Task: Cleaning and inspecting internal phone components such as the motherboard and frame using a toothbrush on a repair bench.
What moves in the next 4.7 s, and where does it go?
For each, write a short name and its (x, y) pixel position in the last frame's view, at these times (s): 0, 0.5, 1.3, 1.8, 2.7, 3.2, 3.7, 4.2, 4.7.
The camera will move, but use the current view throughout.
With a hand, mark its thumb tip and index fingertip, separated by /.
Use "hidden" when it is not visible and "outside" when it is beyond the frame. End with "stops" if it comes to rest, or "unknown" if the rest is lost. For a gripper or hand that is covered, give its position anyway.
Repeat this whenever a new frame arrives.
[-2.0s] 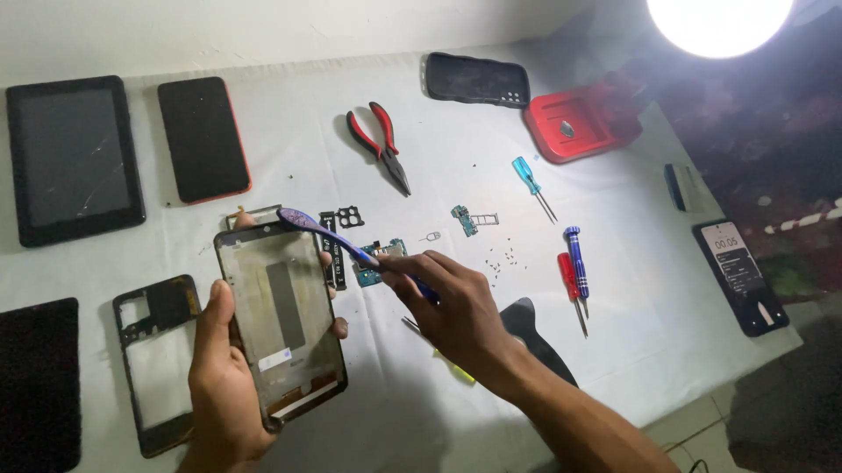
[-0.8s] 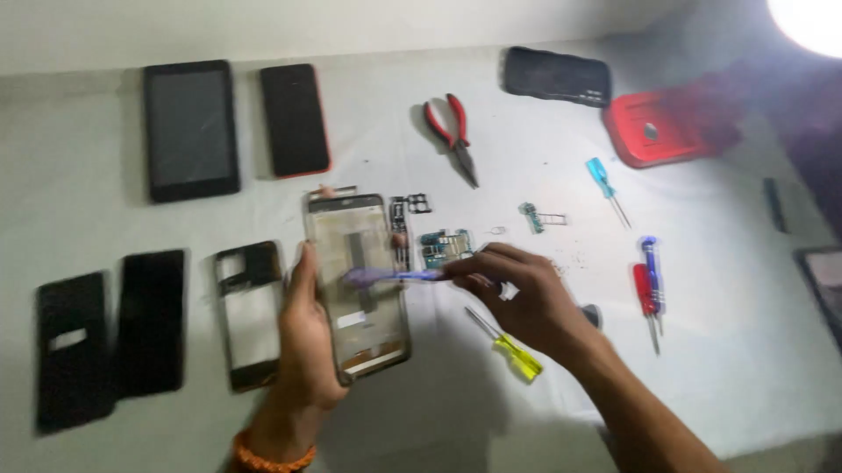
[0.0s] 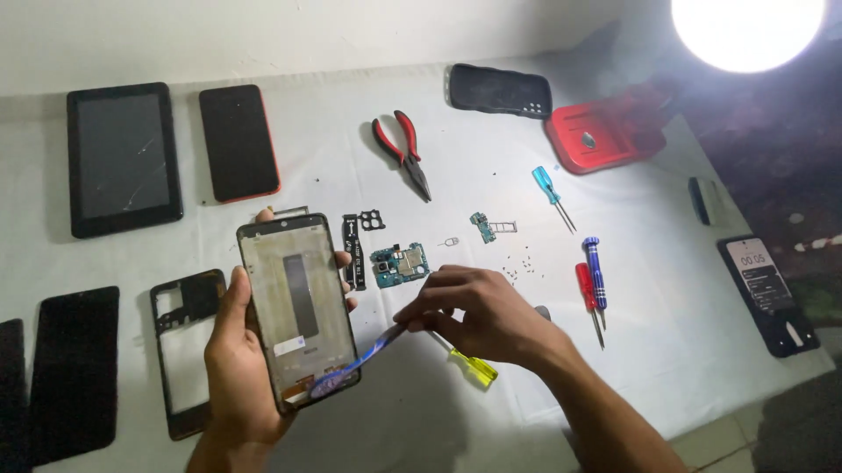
blue toothbrush: (378, 346) (489, 201) (450, 210) (500, 190) (477, 161) (467, 167) stops
phone chassis with metal plate: (299, 311) (302, 315) (234, 307) (200, 296) (218, 298) (339, 314) (361, 156) (336, 131) (287, 363)
left hand: (238, 270)/(272, 217) (239, 271)/(276, 224) (180, 261)/(211, 204) (138, 254)/(183, 195) (157, 252)/(219, 205) (297, 258)/(294, 238) (277, 261)/(268, 222) (216, 246)/(219, 215) (248, 349)/(239, 303)
right hand: (412, 317)/(394, 320) (515, 211)/(496, 203) (468, 232)/(452, 216) (508, 215)/(509, 210) (476, 174)/(481, 169) (381, 308)/(373, 290) (394, 154)/(394, 146) (376, 133)/(363, 119) (348, 336)/(344, 328)

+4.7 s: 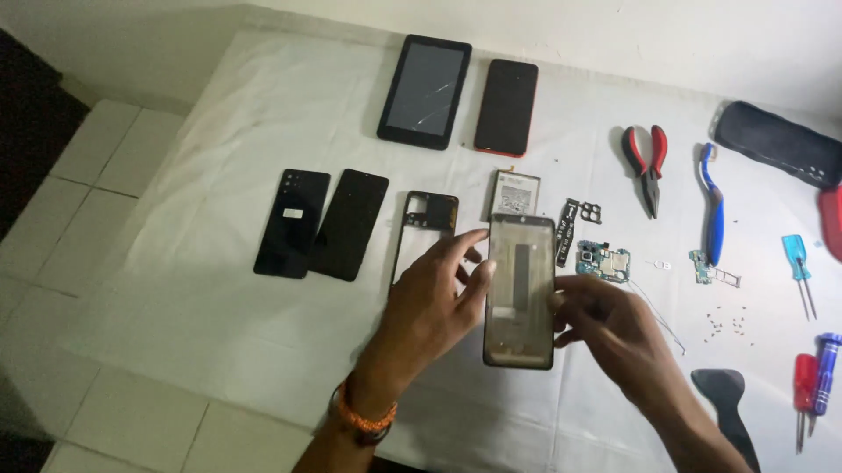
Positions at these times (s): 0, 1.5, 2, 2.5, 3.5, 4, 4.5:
phone chassis with metal plate: (520, 290) (506, 365) (506, 365) (506, 365) (530, 352) (603, 235) (611, 273)
left hand: (494, 266)/(483, 231) (468, 244)/(466, 248) (518, 302)/(507, 329) (373, 342)/(394, 342) (522, 370)/(489, 305) (581, 228)/(575, 201) (562, 223)/(565, 197)
right hand: (553, 299)/(540, 292) (527, 255)/(531, 250) (519, 316)/(522, 316) (243, 443)/(232, 377) (551, 363)/(560, 310) (614, 246)/(622, 214) (633, 273)/(627, 269)

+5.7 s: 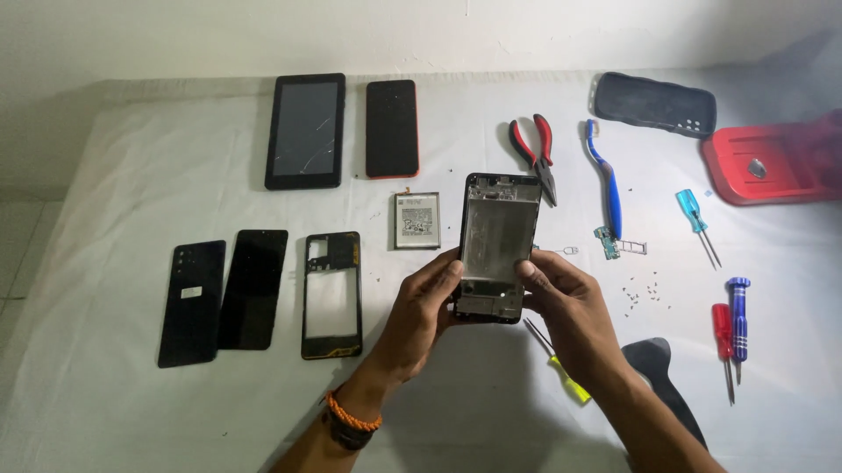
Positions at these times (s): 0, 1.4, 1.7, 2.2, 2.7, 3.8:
phone chassis with metal plate: (497, 247) (420, 254) (435, 256) (475, 227) (437, 258) (479, 282)
left hand: (460, 256)/(480, 234) (375, 226)/(464, 227) (391, 230)/(475, 230) (430, 248)/(507, 250) (401, 229)/(472, 234) (447, 251)/(518, 263)
right hand: (523, 263)/(507, 247) (472, 296)/(447, 316) (477, 296)/(449, 306) (505, 275)/(478, 274) (515, 260)/(499, 281) (550, 263)/(518, 324)

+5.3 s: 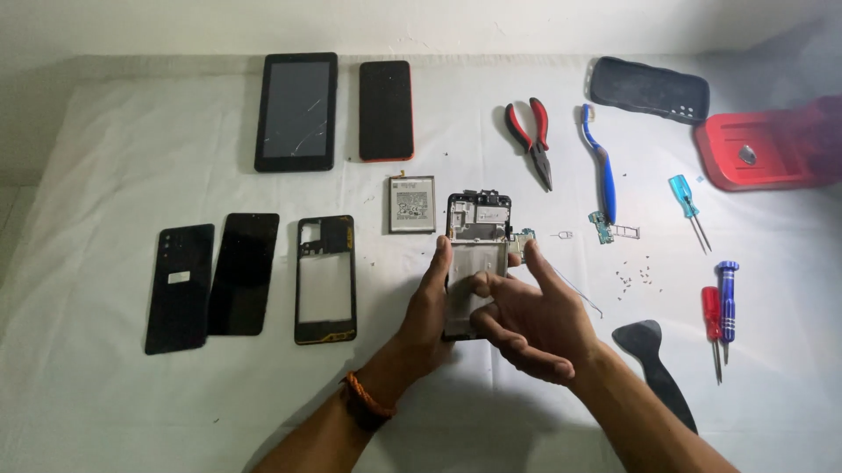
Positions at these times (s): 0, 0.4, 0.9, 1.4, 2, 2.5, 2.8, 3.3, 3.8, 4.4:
phone chassis with metal plate: (476, 267) (460, 260) (458, 261) (472, 262) (481, 269) (447, 249) (438, 244) (437, 244) (446, 248) (438, 243)
left hand: (443, 231)/(503, 241) (427, 232)/(425, 219) (459, 247)/(466, 225) (438, 245)/(502, 240) (447, 247)/(518, 257) (413, 226)/(455, 206) (401, 220)/(465, 212) (397, 221)/(464, 210) (412, 226)/(454, 206) (397, 222)/(467, 212)
right hand: (544, 239)/(484, 286) (494, 266)/(493, 259) (468, 297)/(461, 256) (531, 272)/(497, 301) (560, 250)/(532, 323) (522, 256)/(515, 277) (456, 305)/(461, 296) (457, 303)/(455, 303) (446, 316)/(452, 295) (457, 318)/(454, 303)

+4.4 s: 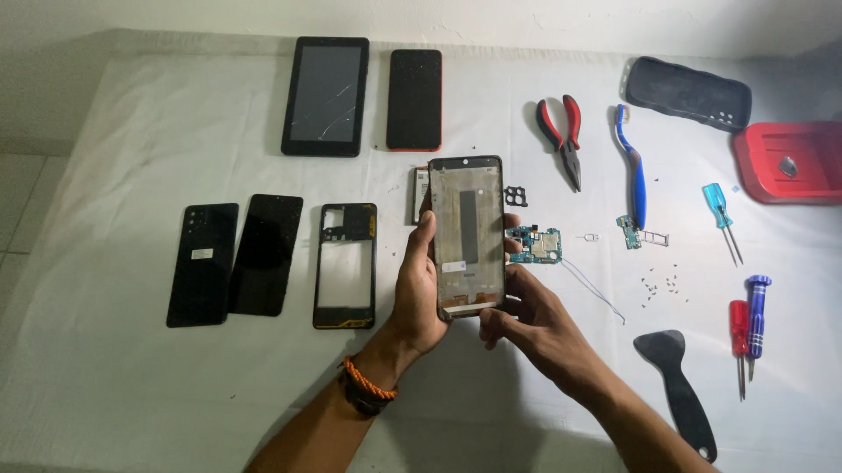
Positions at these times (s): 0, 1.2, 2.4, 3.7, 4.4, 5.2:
phone chassis with metal plate: (468, 236) (464, 235) (491, 252) (514, 243) (512, 244) (507, 253)
left hand: (431, 212)/(502, 207) (427, 211)/(495, 200) (460, 228)/(458, 195) (474, 245)/(477, 217) (477, 244)/(477, 218) (470, 231)/(484, 215)
right hand: (481, 314)/(478, 298) (480, 313)/(472, 294) (535, 259)/(530, 244) (553, 243)/(536, 240) (550, 242)/(535, 239) (539, 250)/(519, 262)

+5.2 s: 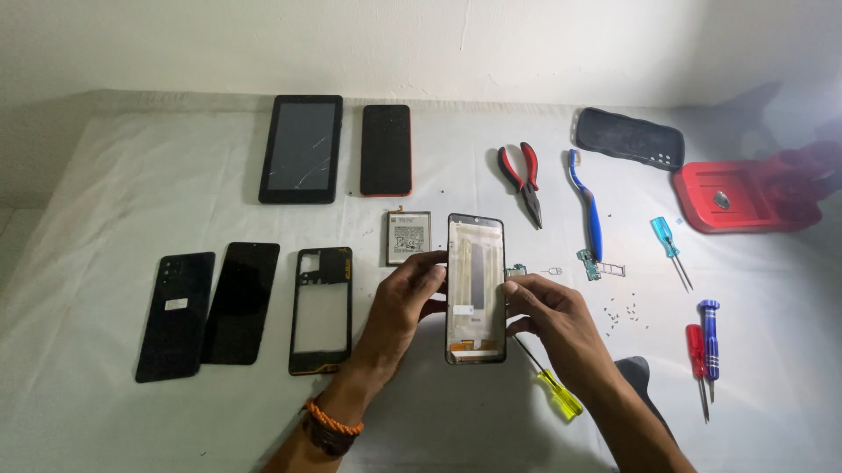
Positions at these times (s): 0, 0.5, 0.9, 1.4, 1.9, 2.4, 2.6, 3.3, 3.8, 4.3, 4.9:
phone chassis with metal plate: (476, 288) (459, 311) (482, 328) (492, 327) (484, 329) (490, 334) (494, 338) (493, 331) (500, 329) (486, 328) (481, 327)
left hand: (440, 269)/(453, 253) (439, 270)/(448, 227) (471, 299)/(483, 251) (487, 311)/(499, 263) (471, 296)/(484, 249) (479, 305)/(493, 258) (480, 304)/(494, 256) (480, 304)/(493, 258) (490, 318)/(506, 269) (470, 301)/(481, 251) (465, 296)/(475, 248)
right hand: (505, 284)/(489, 296) (517, 283)/(521, 287) (523, 280)/(523, 271) (527, 279)/(528, 279) (558, 268)/(551, 272) (526, 282)/(531, 274) (541, 278)/(542, 277) (525, 283)/(530, 275) (535, 280)/(541, 286) (620, 275)/(605, 279) (610, 246)/(629, 223)

